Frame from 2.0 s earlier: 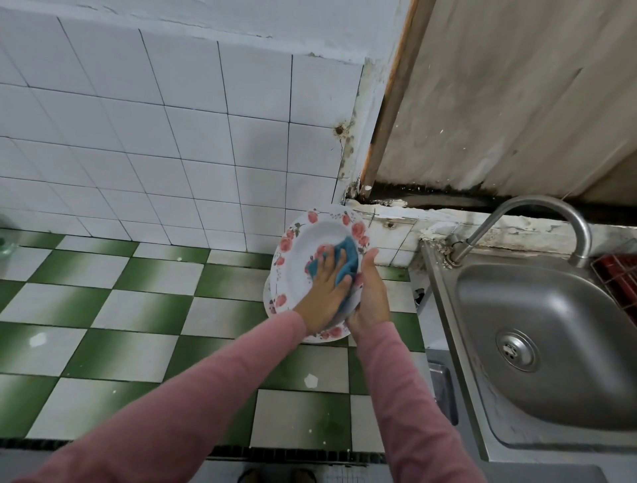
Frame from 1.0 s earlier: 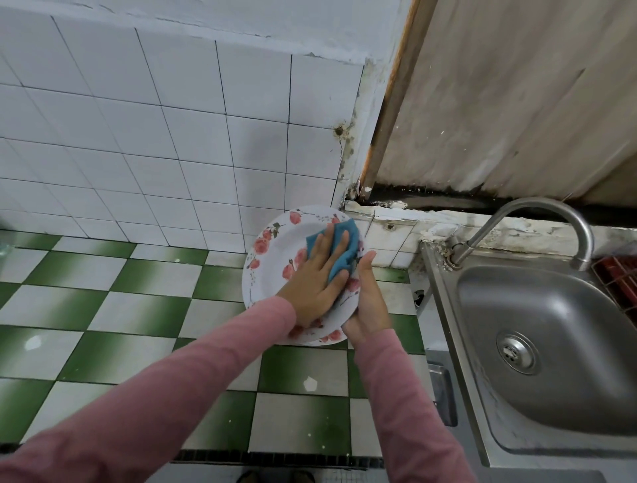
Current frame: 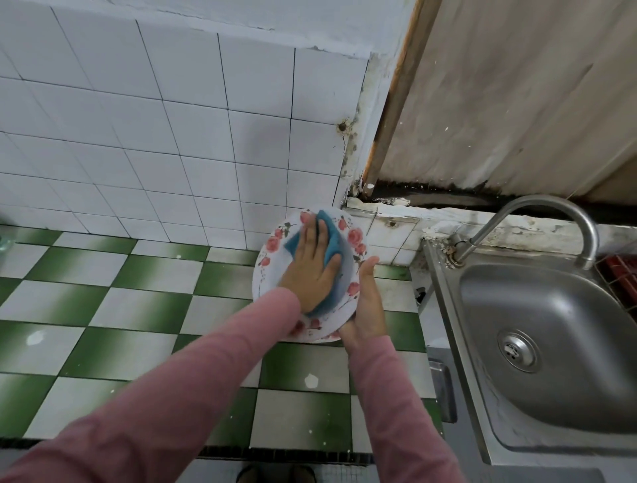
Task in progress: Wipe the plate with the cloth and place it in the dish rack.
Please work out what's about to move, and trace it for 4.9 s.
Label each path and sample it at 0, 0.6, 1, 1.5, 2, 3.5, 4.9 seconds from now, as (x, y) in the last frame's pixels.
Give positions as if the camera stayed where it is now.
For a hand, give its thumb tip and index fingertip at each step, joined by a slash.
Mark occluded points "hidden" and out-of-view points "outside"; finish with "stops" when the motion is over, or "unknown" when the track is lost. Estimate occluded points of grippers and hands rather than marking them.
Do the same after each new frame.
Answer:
blue cloth: (326, 254) (325, 298) (280, 280) (270, 256) (327, 257) (336, 264) (459, 286)
white deep plate with red roses: (310, 274) (335, 261) (330, 253) (346, 257) (336, 264) (346, 248) (490, 279)
left hand: (336, 252)/(319, 219) (329, 312)/(334, 283) (303, 254)/(298, 244) (273, 240)/(272, 243) (333, 230)/(334, 210) (349, 261)/(348, 227) (478, 291)/(485, 264)
right hand: (369, 256)/(334, 254) (386, 226)/(360, 235) (387, 258)/(364, 266) (395, 251)/(387, 244) (357, 241)/(334, 238) (390, 238)/(355, 229) (606, 261)/(566, 251)

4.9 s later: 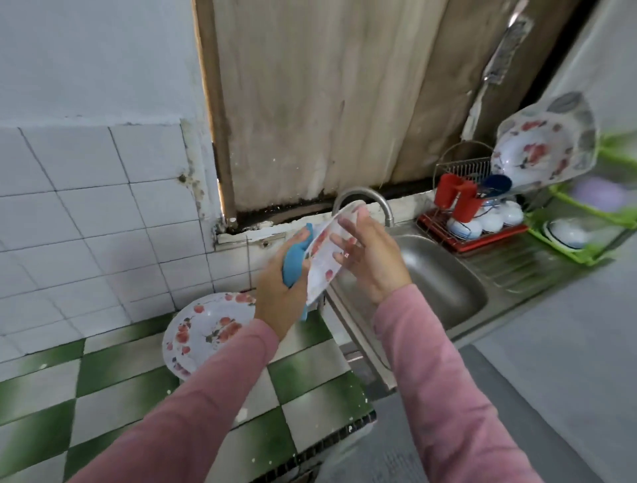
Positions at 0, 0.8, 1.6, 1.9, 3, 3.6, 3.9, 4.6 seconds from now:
blue cloth: (296, 263) (530, 281) (554, 202) (534, 160) (538, 155) (554, 235) (534, 282) (419, 458)
white deep plate with red roses: (326, 253) (579, 283) (624, 211) (579, 150) (542, 151) (541, 156) (541, 156) hidden
left hand: (309, 261)/(305, 241) (570, 267)/(551, 259) (562, 199)/(559, 193) (542, 154)/(536, 144) (540, 150)/(544, 139) (554, 225)/(545, 217) (529, 270)/(524, 262) (407, 438)/(406, 431)
right hand: (358, 213)/(345, 216) outside outside (629, 157)/(623, 147) (581, 148)/(578, 137) (566, 221)/(555, 216) (544, 259)/(527, 258) (417, 385)/(410, 387)

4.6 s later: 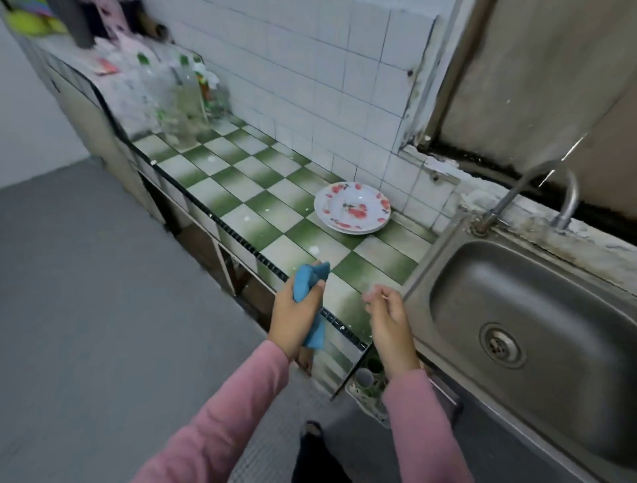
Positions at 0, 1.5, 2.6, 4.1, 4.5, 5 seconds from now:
blue cloth: (312, 294) (305, 160) (305, 154) (314, 152) (339, 159) (339, 149)
white deep plate with red roses: (352, 206) (355, 211) (381, 203) (350, 166) (340, 154) (347, 146)
left hand: (321, 281)/(322, 273) (314, 158)/(314, 153) (313, 148)/(313, 147) (320, 141)/(320, 145) (348, 157)/(359, 155) (345, 153)/(358, 141)
right hand: (371, 292)/(367, 289) (363, 225)/(375, 233) (390, 219)/(394, 212) (375, 164)/(373, 163) (367, 137)/(364, 151) (373, 128)/(366, 144)

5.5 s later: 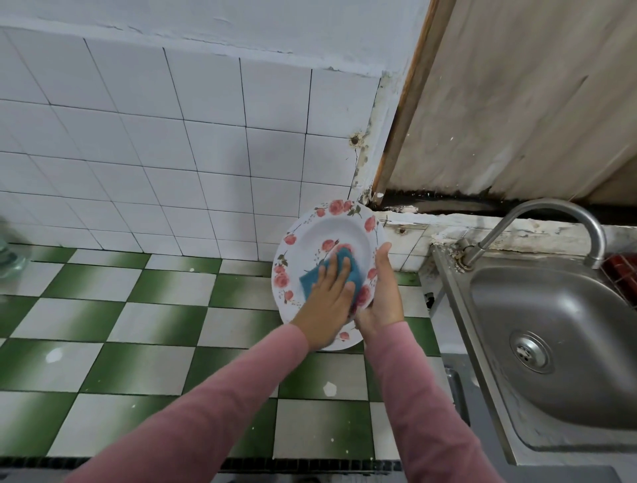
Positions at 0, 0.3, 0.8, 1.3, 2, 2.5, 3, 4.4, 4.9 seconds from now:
blue cloth: (330, 277) (324, 235) (330, 288) (332, 301) (265, 263) (322, 249) (328, 245) (330, 266) (341, 264)
white deep plate with red roses: (326, 265) (295, 275) (345, 259) (339, 259) (324, 255) (326, 254) (335, 271) (361, 246) (348, 296)
left hand: (347, 294)/(335, 264) (341, 244)/(329, 212) (349, 298)/(354, 271) (342, 311)/(349, 279) (268, 235)/(271, 236) (339, 241)/(328, 213) (353, 253)/(342, 222) (355, 275)/(339, 238) (352, 245)/(345, 227)
right hand: (382, 244)/(344, 247) (368, 251)/(332, 246) (403, 244)/(360, 242) (393, 233)/(361, 239) (376, 262)/(365, 260) (364, 240)/(344, 238) (364, 248)/(339, 245) (396, 239)/(365, 230) (371, 257)/(346, 262)

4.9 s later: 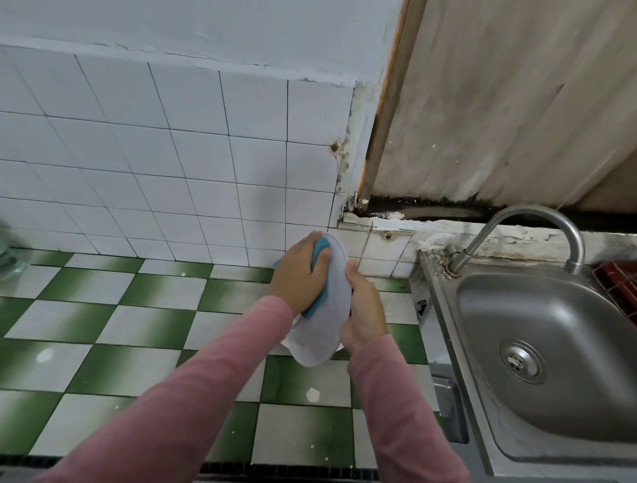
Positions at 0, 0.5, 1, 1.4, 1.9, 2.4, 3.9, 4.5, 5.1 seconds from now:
blue cloth: (317, 267) (326, 272) (301, 300) (310, 277) (353, 301) (536, 381) outside outside outside
white deep plate with red roses: (320, 299) (339, 299) (342, 264) (340, 266) (426, 314) outside outside outside outside
left hand: (326, 248)/(322, 231) (333, 248)/(323, 231) (313, 286)/(295, 259) (329, 294)/(324, 254) (379, 276)/(373, 275) (591, 377)/(573, 364) outside outside outside
right hand: (343, 260)/(320, 265) (359, 256)/(335, 265) (390, 253)/(365, 248) (376, 242)/(355, 250) (483, 311)/(500, 330) outside outside outside outside

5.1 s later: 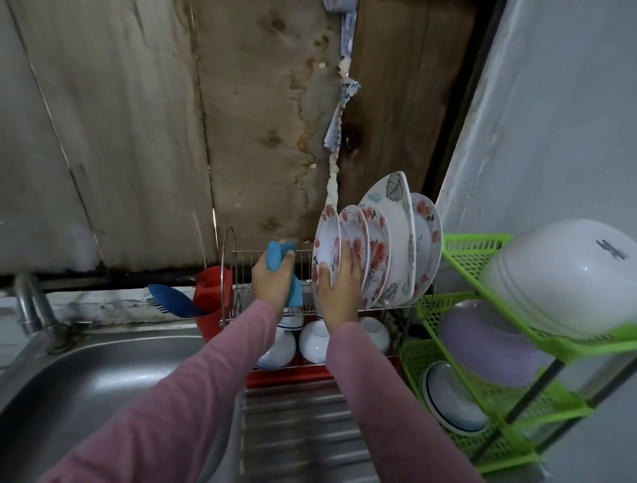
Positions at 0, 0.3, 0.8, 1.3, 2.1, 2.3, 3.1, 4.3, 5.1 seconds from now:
blue cloth: (285, 267) (273, 292) (170, 431) outside outside outside outside outside outside
left hand: (292, 251)/(289, 245) (279, 272)/(272, 261) (179, 399)/(177, 391) outside outside outside outside outside outside
right hand: (326, 263)/(346, 237) (317, 283)/(340, 258) (244, 384)/(255, 360) outside outside outside outside outside outside

